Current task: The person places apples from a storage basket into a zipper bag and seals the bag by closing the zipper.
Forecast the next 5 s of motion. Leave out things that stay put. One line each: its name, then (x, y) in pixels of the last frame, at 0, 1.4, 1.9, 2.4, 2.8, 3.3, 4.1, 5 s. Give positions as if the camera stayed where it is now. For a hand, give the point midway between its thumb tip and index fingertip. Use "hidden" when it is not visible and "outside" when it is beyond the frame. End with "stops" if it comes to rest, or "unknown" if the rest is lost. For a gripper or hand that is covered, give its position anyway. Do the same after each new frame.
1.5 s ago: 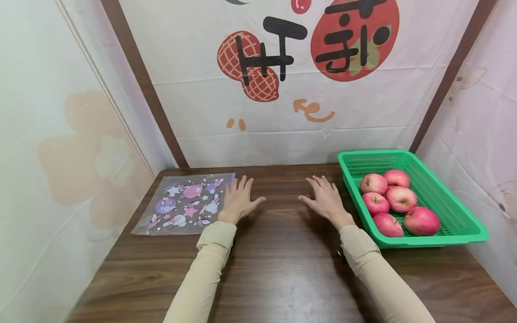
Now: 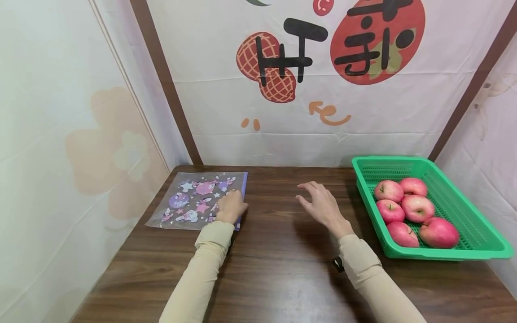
clear printed zipper bag: (200, 201) (246, 190) (270, 187) (282, 184) (280, 176) (286, 180) (289, 181) (287, 185)
left hand: (232, 203) (259, 196) (266, 192) (255, 171) (247, 160) (255, 166) (263, 172) (265, 177)
right hand: (286, 192) (280, 191) (288, 189) (293, 199) (295, 197) (300, 196) (331, 193) (374, 210)

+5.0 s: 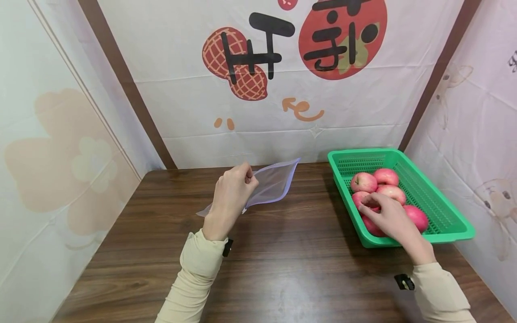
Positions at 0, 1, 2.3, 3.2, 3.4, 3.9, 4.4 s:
clear printed zipper bag: (262, 187) (261, 186) (263, 188) (266, 190) (266, 190) (266, 195) (263, 204)
red apple: (372, 225) (374, 223) (370, 193) (335, 177) (324, 175) (300, 178) (290, 179)
left hand: (239, 180) (240, 181) (242, 183) (247, 186) (246, 187) (248, 188) (250, 190)
right hand: (350, 204) (363, 223) (358, 188) (324, 171) (312, 171) (289, 173) (279, 175)

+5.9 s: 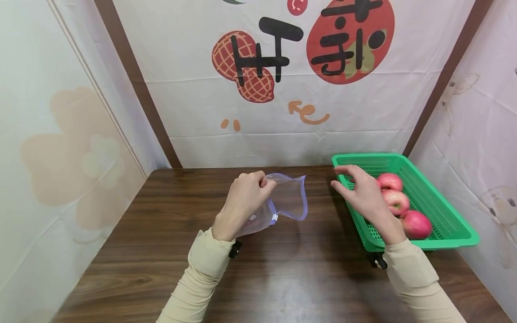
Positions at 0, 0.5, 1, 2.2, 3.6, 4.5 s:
right hand: (323, 176) (344, 183) (360, 192) (388, 204) (396, 217) (394, 213)

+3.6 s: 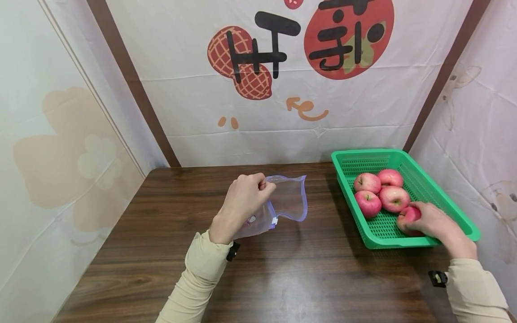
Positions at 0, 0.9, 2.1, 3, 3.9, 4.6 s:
red apple: (410, 220) (411, 218) (403, 199) (383, 185) (359, 180) (333, 179)
right hand: (396, 214) (394, 211) (390, 194) (373, 180) (349, 176) (325, 176)

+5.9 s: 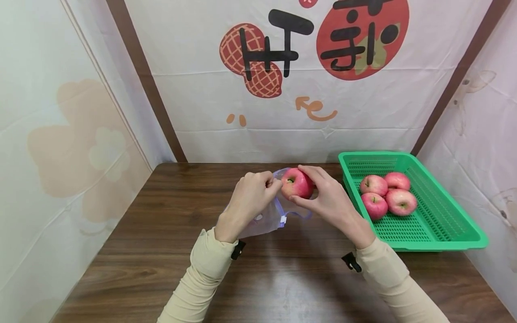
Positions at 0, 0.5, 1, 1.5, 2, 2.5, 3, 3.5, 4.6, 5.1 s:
red apple: (297, 185) (286, 193) (277, 208) stops
right hand: (283, 184) (280, 178) (304, 178) (333, 176) (348, 179) (357, 182) (361, 186) (362, 192) (363, 207) (361, 208)

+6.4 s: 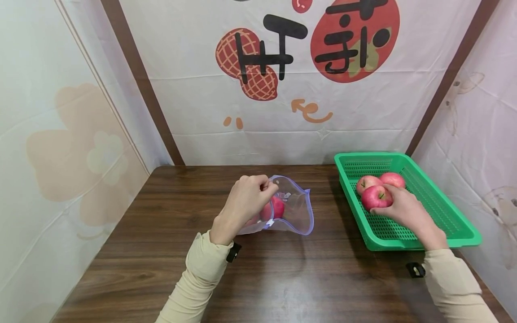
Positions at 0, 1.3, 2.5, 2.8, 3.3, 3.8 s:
red apple: (376, 199) (365, 186) (332, 180) (322, 181) (304, 188) (289, 194)
right hand: (363, 201) (354, 185) (325, 180) (316, 181) (296, 189) (282, 195)

